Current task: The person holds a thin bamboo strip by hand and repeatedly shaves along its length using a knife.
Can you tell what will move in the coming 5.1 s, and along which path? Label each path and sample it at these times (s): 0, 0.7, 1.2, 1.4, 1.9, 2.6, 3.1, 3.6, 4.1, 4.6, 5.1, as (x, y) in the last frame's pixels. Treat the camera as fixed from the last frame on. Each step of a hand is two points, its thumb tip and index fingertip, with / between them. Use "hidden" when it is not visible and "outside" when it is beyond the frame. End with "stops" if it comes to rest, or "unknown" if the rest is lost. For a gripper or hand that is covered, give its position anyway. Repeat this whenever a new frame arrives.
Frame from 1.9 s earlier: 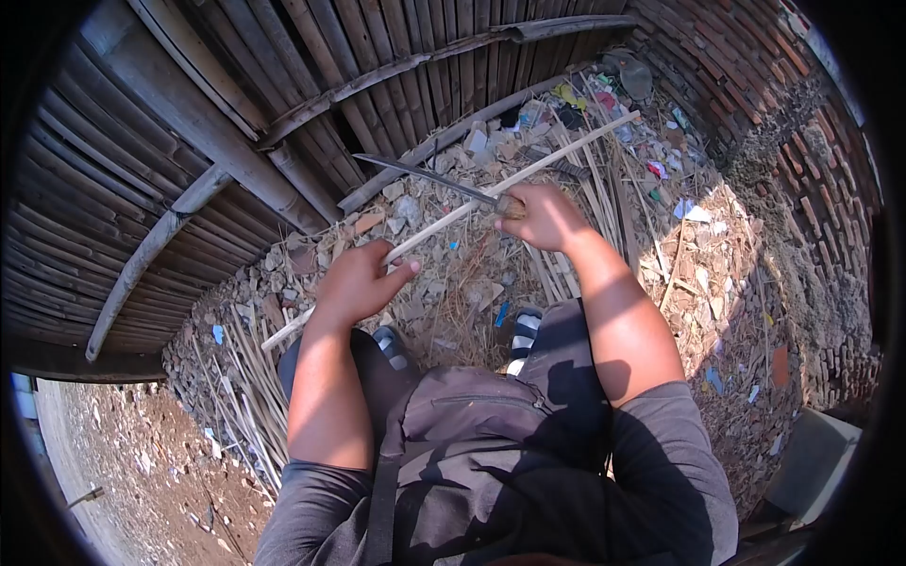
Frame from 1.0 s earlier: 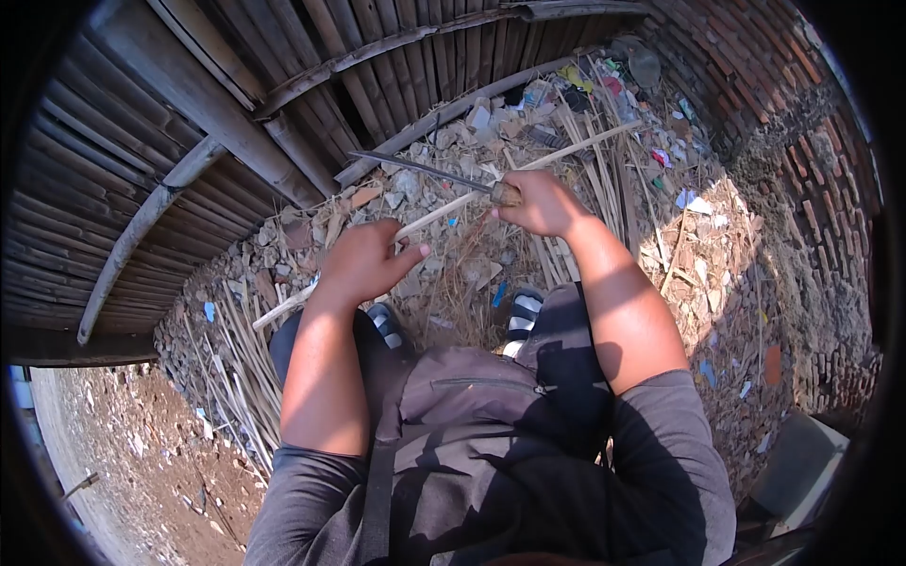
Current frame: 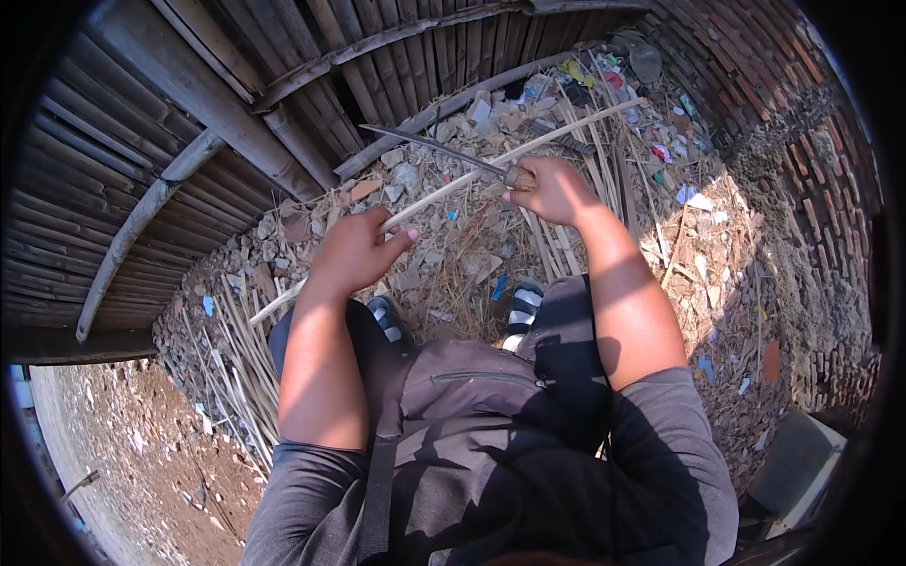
long knife with wooden handle: (450, 151) (459, 136) (451, 145) (439, 160) (463, 133) (480, 121) (441, 156) (455, 143) (448, 153) (437, 165) (438, 165)
right hand: (507, 197)/(520, 171) (511, 189)/(524, 162) (505, 196)/(518, 166) (500, 204)/(509, 170) (514, 190)/(529, 166) (522, 183)/(535, 161) (499, 202)/(506, 172) (507, 194)/(521, 168) (505, 201)/(515, 172) (499, 209)/(506, 181) (501, 208)/(506, 178)

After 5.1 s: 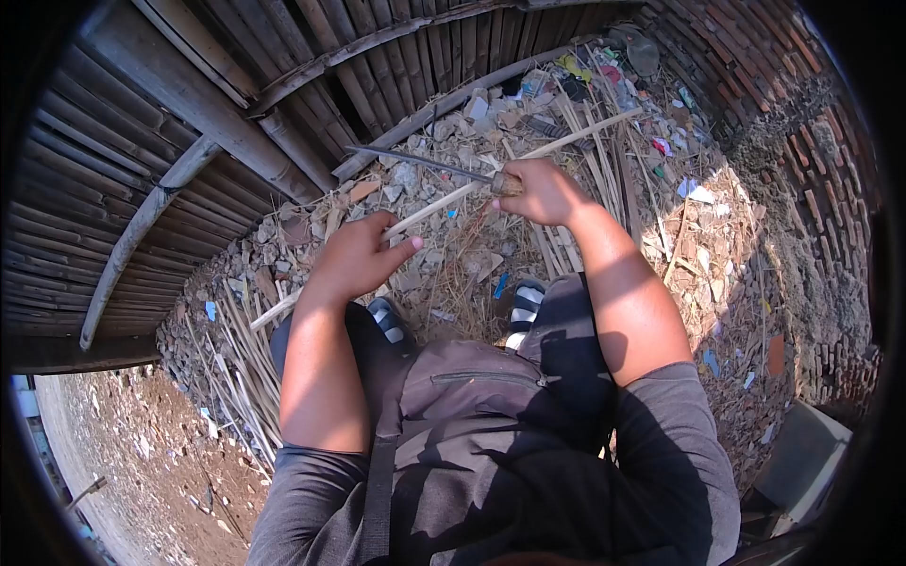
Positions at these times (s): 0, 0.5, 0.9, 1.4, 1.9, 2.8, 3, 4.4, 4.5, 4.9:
thin pale bamboo strip: (442, 202) (442, 202) (442, 203) (441, 203) (440, 178) (447, 175) (451, 168) (455, 168) stops
long knife with wooden handle: (435, 164) (435, 166) (434, 167) (434, 166) (453, 138) (432, 157) (445, 138) (436, 142) (425, 147) (420, 162)
right hand: (498, 206)/(504, 175) (498, 207)/(505, 177) (498, 208)/(502, 179) (497, 207)/(502, 179) (510, 193)/(519, 160) (504, 199)/(512, 168) (509, 190)/(517, 162) (504, 195)/(510, 170) (494, 195)/(499, 174) (494, 204)/(498, 179)

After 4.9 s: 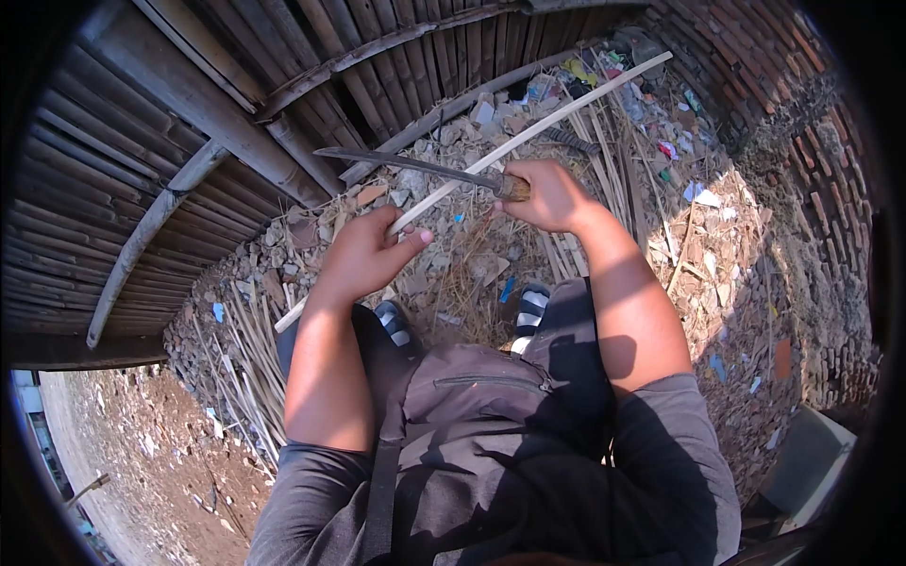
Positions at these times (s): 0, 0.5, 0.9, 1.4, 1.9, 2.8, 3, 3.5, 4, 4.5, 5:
thin pale bamboo strip: (466, 174) (459, 177) (459, 177) (458, 177) (456, 172) (454, 167) (455, 169) (453, 172) (448, 181) (448, 202) (450, 213)
long knife with wooden handle: (425, 167) (438, 156) (439, 156) (428, 166) (428, 159) (439, 150) (442, 152) (442, 155) (440, 161) (433, 177) (432, 189)
left hand: (427, 238)/(402, 237) (427, 239)/(401, 237) (422, 238)/(400, 235) (419, 239)/(392, 239) (420, 236)/(396, 235) (419, 234)/(393, 235) (420, 235)/(394, 235) (421, 236)/(396, 235) (423, 241)/(394, 238) (432, 249)/(398, 245) (436, 257)/(404, 245)

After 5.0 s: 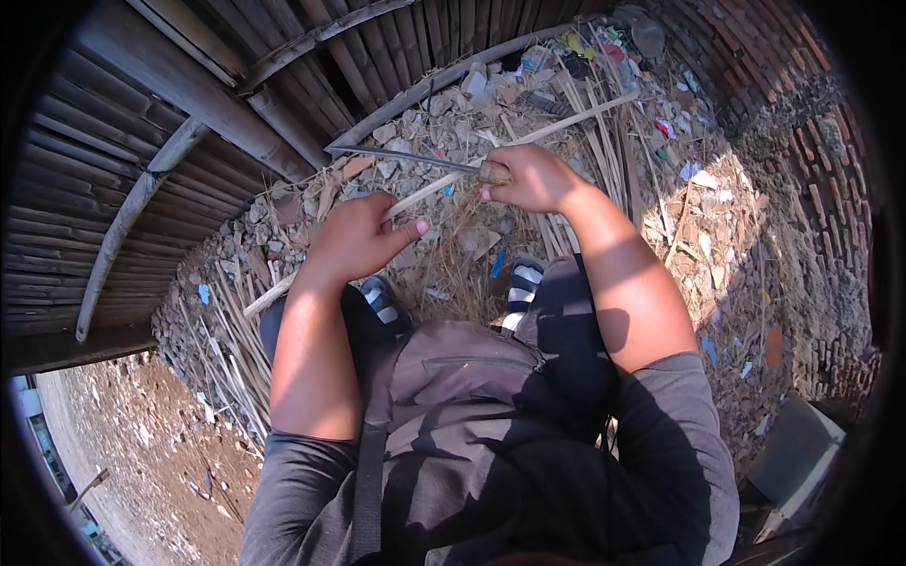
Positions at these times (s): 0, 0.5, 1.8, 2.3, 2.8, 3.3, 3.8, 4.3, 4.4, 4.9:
thin pale bamboo strip: (439, 184) (439, 205) (448, 159) (474, 140) (460, 128) (456, 129) (449, 124) (457, 129) (450, 129) (451, 150)
long knife with wooden handle: (420, 158) (425, 181) (429, 134) (408, 143) (413, 134) (427, 115) (468, 80) (420, 124) (445, 98) (426, 125)
left hand: (424, 231)/(390, 218) (436, 241)/(398, 232) (409, 210)/(374, 209) (421, 204)/(383, 207) (410, 204)/(378, 201) (411, 204)/(378, 205) (406, 201)/(373, 204) (409, 204)/(377, 206) (405, 203)/(374, 207) (416, 211)/(380, 210)
right hand: (487, 199)/(490, 168) (490, 215)/(494, 185) (502, 175)/(510, 144) (494, 180)/(503, 152) (496, 180)/(505, 153) (504, 171)/(510, 138) (522, 148)/(533, 125) (499, 170)/(506, 141) (512, 158)/(522, 127) (498, 172)/(505, 141)

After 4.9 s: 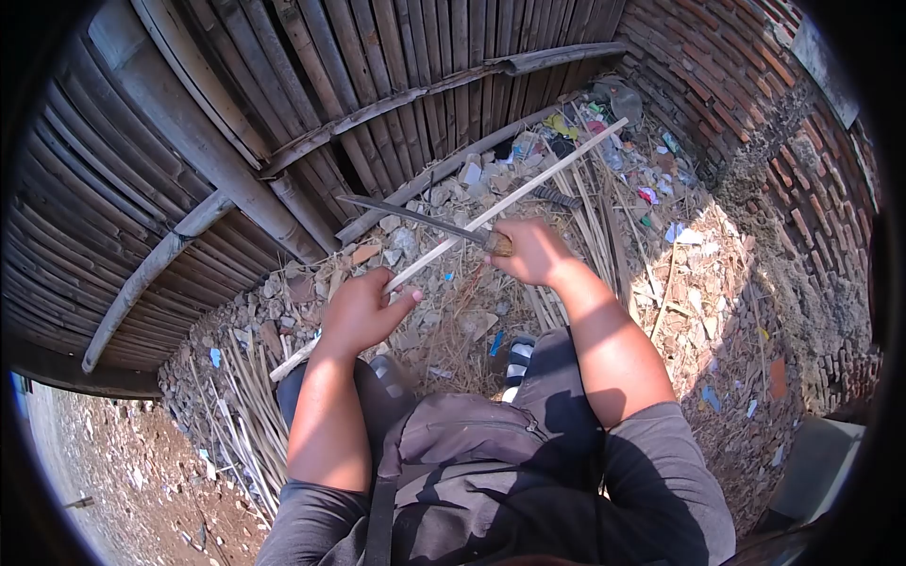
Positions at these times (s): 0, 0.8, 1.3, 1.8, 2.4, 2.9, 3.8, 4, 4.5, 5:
thin pale bamboo strip: (449, 243) (447, 249) (447, 252) (449, 257) (449, 258) (449, 260) (447, 262) (451, 260) (436, 253) (435, 238)
long knife with wooden handle: (428, 221) (423, 229) (424, 231) (424, 235) (423, 236) (423, 237) (425, 242) (429, 235) (421, 247) (421, 221)
right hand: (489, 261)/(495, 232) (487, 266)/(489, 235) (487, 267)/(489, 239) (486, 272)/(491, 247) (485, 272)/(489, 247) (485, 274)/(490, 250) (485, 276)/(490, 253) (490, 271)/(497, 246) (486, 279)/(490, 252) (482, 260)/(494, 240)

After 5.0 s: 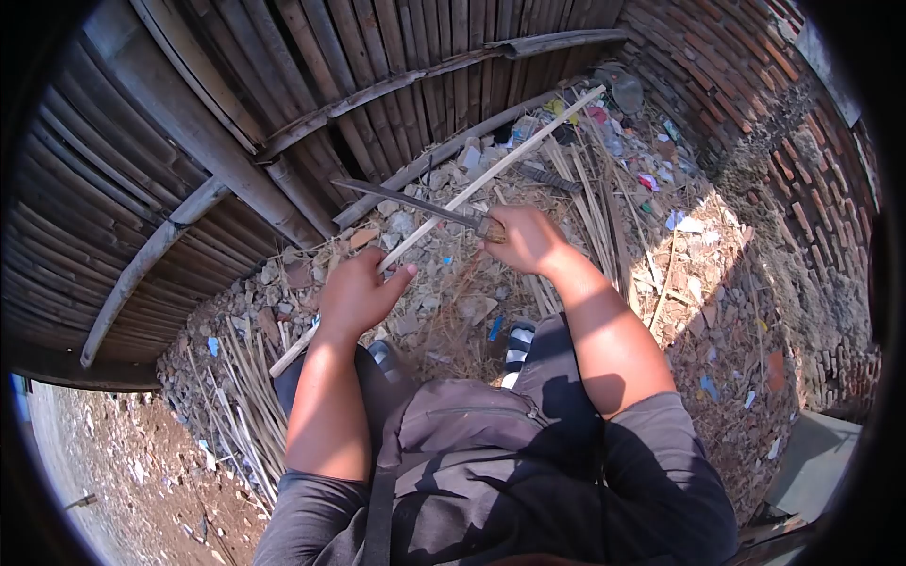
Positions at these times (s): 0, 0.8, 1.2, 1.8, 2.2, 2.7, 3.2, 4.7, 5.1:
thin pale bamboo strip: (435, 221) (446, 218) (441, 219) (437, 220) (440, 226) (436, 232) (438, 238) (434, 244) (420, 245)
long knife with wooden handle: (420, 204) (419, 205) (444, 180) (464, 168) (423, 209) (424, 215) (431, 219) (423, 197) (487, 156)
left hand: (413, 270)/(381, 273) (417, 274)/(384, 273) (416, 273)/(385, 271) (413, 272)/(382, 272) (413, 274)/(383, 274) (415, 277)/(383, 277) (420, 283)/(386, 283) (420, 287)/(387, 283) (413, 284)/(377, 280)
right hand: (483, 243)/(494, 223) (484, 246)/(492, 223) (495, 233)/(508, 214) (510, 225)/(519, 204) (487, 247)/(492, 219) (488, 253)/(493, 227) (491, 256)/(493, 223) (474, 252)/(482, 229) (519, 219)/(535, 199)

